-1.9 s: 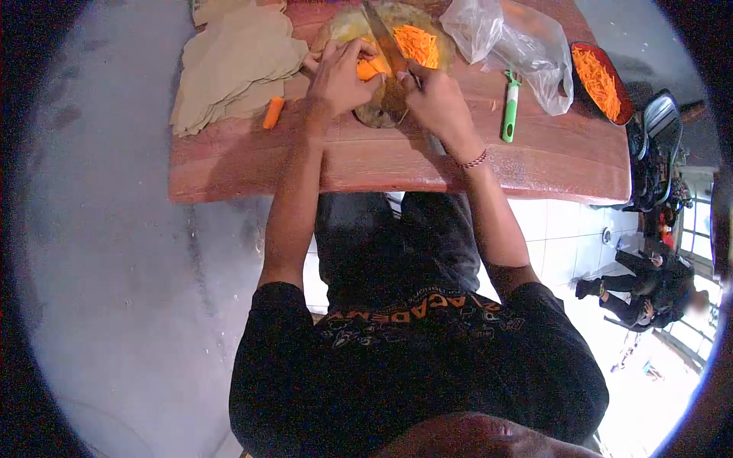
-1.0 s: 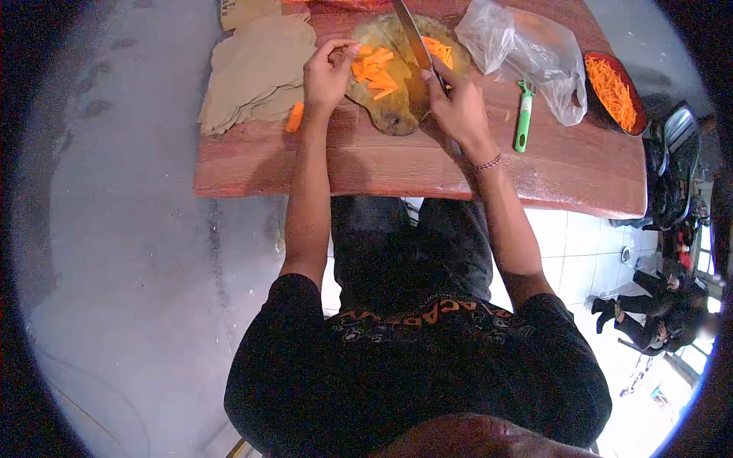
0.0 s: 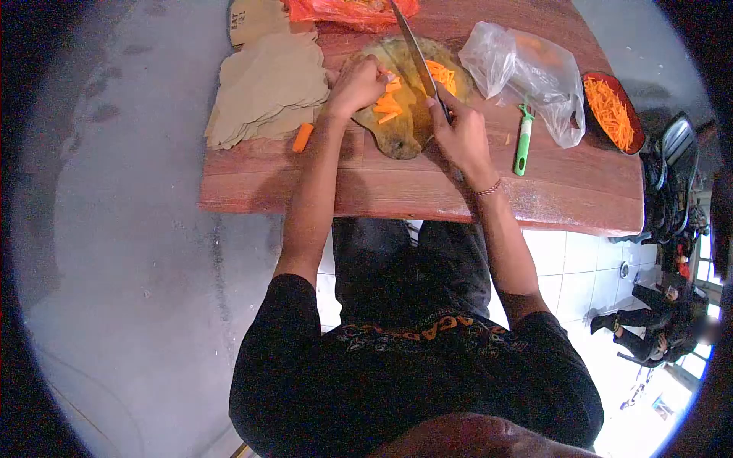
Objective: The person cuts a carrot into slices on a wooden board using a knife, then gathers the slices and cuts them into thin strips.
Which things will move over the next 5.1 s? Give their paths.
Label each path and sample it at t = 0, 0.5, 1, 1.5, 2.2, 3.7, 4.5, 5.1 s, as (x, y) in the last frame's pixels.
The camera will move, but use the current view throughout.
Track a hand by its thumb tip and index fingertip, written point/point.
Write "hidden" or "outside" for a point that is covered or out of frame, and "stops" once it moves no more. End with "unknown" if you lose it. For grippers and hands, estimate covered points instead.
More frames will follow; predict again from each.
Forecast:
steel kitchen knife: (424, 73) (423, 76) (431, 78) (430, 81) (423, 86) (423, 96) (420, 102) (415, 87)
small stack of carrot slices: (392, 79) (397, 69) (412, 101) stops
left hand: (389, 78)/(377, 71) (398, 68)/(395, 60) (412, 106)/(409, 95) (409, 98)/(411, 88) (403, 105)/(412, 97) (411, 109)/(409, 93) (407, 108)/(406, 96) (406, 108)/(404, 101)
right hand: (432, 102)/(435, 86) (433, 102)/(434, 85) (438, 101)/(439, 88) (437, 101)/(439, 84) (433, 105)/(433, 101) (432, 117)/(435, 110) (425, 127)/(434, 116) (420, 114)/(425, 104)

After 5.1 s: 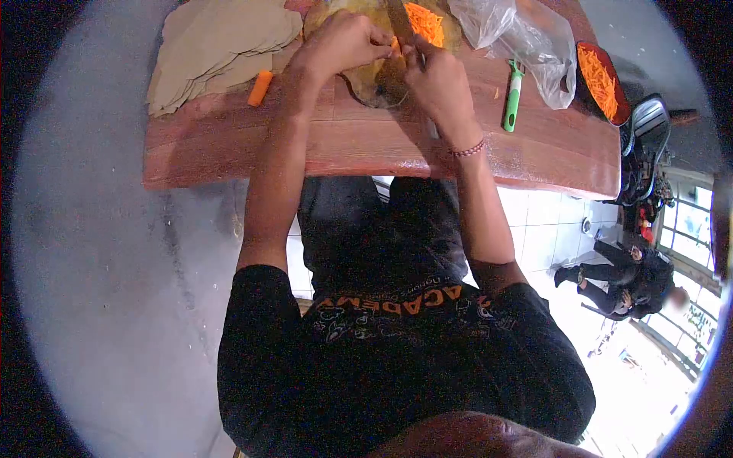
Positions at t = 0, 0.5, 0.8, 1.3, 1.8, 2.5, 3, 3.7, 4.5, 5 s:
steel kitchen knife: (403, 29) (404, 40) (398, 35) (405, 38) (396, 34) (420, 31) (419, 26) (418, 25) (420, 25) (418, 40)
left hand: (389, 51)/(385, 44) (389, 53)/(381, 46) (387, 53)/(385, 42) (387, 55)/(379, 43) (385, 54)/(379, 43) (387, 45)/(379, 36) (376, 30)/(371, 19) (353, 19)/(353, 11) (381, 24)/(383, 10) (389, 53)/(384, 35)
right hand: (408, 58)/(413, 48) (410, 70)/(416, 73) (401, 70)/(407, 57) (409, 63)/(414, 60) (398, 84)/(407, 72) (428, 48)/(428, 48) (427, 44)/(428, 41) (425, 46)/(424, 36) (431, 49)/(426, 39) (429, 66)/(426, 62)

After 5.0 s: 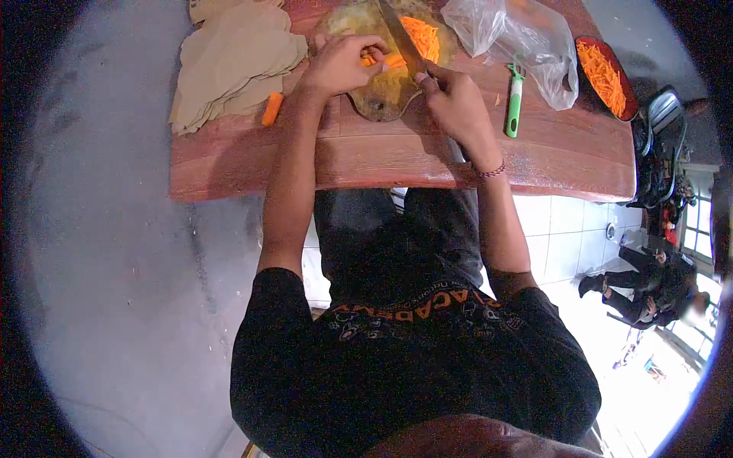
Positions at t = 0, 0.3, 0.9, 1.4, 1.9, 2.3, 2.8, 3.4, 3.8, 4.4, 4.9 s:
steel kitchen knife: (411, 54) (406, 50) (417, 69) (417, 66) (401, 54) (387, 44) (401, 58) (407, 59) (411, 60) (416, 63) (417, 64)
right hand: (423, 78)/(422, 75) (415, 71)/(423, 65) (431, 93)/(430, 90) (430, 90)/(429, 80) (408, 78)/(414, 66) (398, 65)/(402, 55) (411, 77)/(412, 67) (417, 80)/(420, 65) (422, 81)/(424, 66) (427, 82)/(428, 69) (427, 85)/(428, 71)

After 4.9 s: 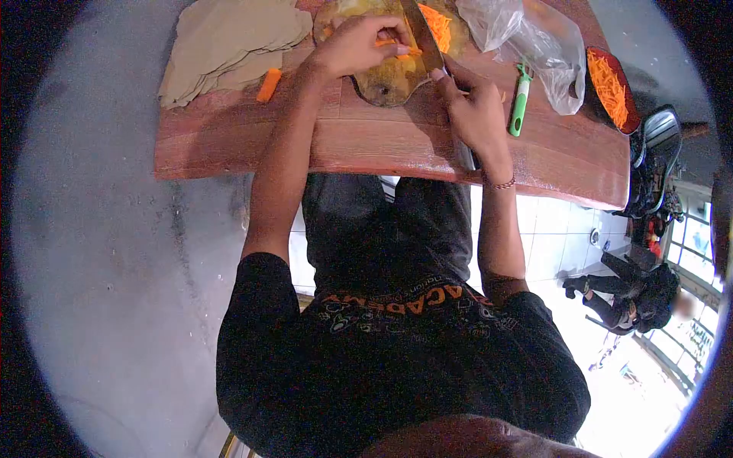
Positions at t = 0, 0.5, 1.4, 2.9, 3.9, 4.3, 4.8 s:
steel kitchen knife: (429, 52) (437, 52) (426, 55) (425, 57) (415, 57) (411, 42) (413, 54)
small stack of carrot slices: (391, 45) (391, 46) (393, 50) (402, 53) (405, 57) stops
left hand: (406, 52)/(402, 43) (410, 47)/(411, 38) (380, 53)/(383, 37) (401, 62)/(403, 42) (397, 60)/(389, 52) stops
right hand: (438, 75)/(440, 60) (446, 76)/(449, 63) (439, 80)/(446, 69) (433, 79)/(439, 71) (419, 90)/(425, 85) (419, 69)/(422, 64) (421, 80)/(426, 82)

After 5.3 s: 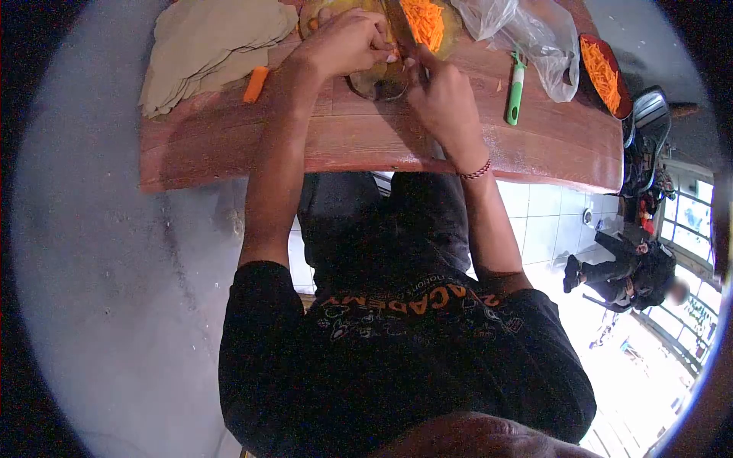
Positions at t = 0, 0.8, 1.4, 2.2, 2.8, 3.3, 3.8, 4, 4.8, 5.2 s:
steel kitchen knife: (403, 37) (403, 30) (402, 39) (427, 26) (446, 34) (440, 37) (408, 48) (428, 38) (414, 52) (413, 50)
small stack of carrot slices: (393, 49) (392, 43) (391, 45) (404, 36) (409, 36) hidden hidden hidden hidden hidden
left hand: (387, 58)/(372, 51) (388, 75)/(380, 55) (385, 79)/(385, 55) (402, 59)/(395, 35) (403, 37)/(391, 27) (404, 28)/(389, 17) (376, 37)/(373, 30) (393, 44)/(390, 42) (392, 53)/(387, 44) (392, 54)/(385, 45)
right hand: (410, 66)/(416, 57) (410, 53)/(416, 53) (408, 73)/(413, 61) (438, 44)/(436, 37) (456, 55)/(458, 46) (451, 60)/(450, 52) (423, 72)/(422, 71) (439, 60)/(438, 55) (428, 77)/(426, 65) (427, 71)/(425, 66)

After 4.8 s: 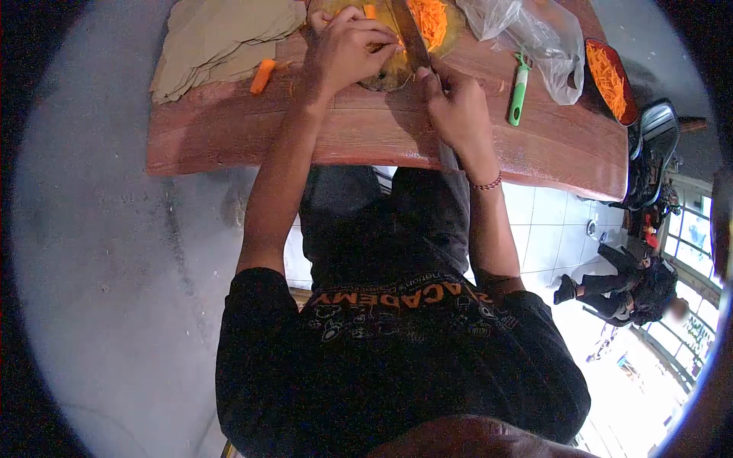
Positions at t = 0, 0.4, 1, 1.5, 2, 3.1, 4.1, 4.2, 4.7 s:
steel kitchen knife: (415, 48) (414, 46) (412, 47) (411, 35) (403, 34) (432, 31) (430, 30) (428, 31) (434, 37)
left hand: (396, 50)/(390, 41) (395, 51)/(389, 42) (394, 52)/(391, 44) (398, 54)/(391, 47) (366, 16)/(359, 7) (377, 35)/(364, 22) (381, 22)/(369, 16) (373, 17)/(364, 13) (381, 5)/(384, 8)
right hand: (427, 72)/(427, 62) (427, 67)/(426, 63) (425, 68)/(427, 69) (420, 59)/(426, 63) (417, 55)/(421, 52) (443, 52)/(442, 43) (442, 54)/(443, 45) (440, 56)/(439, 45) (445, 60)/(445, 48)

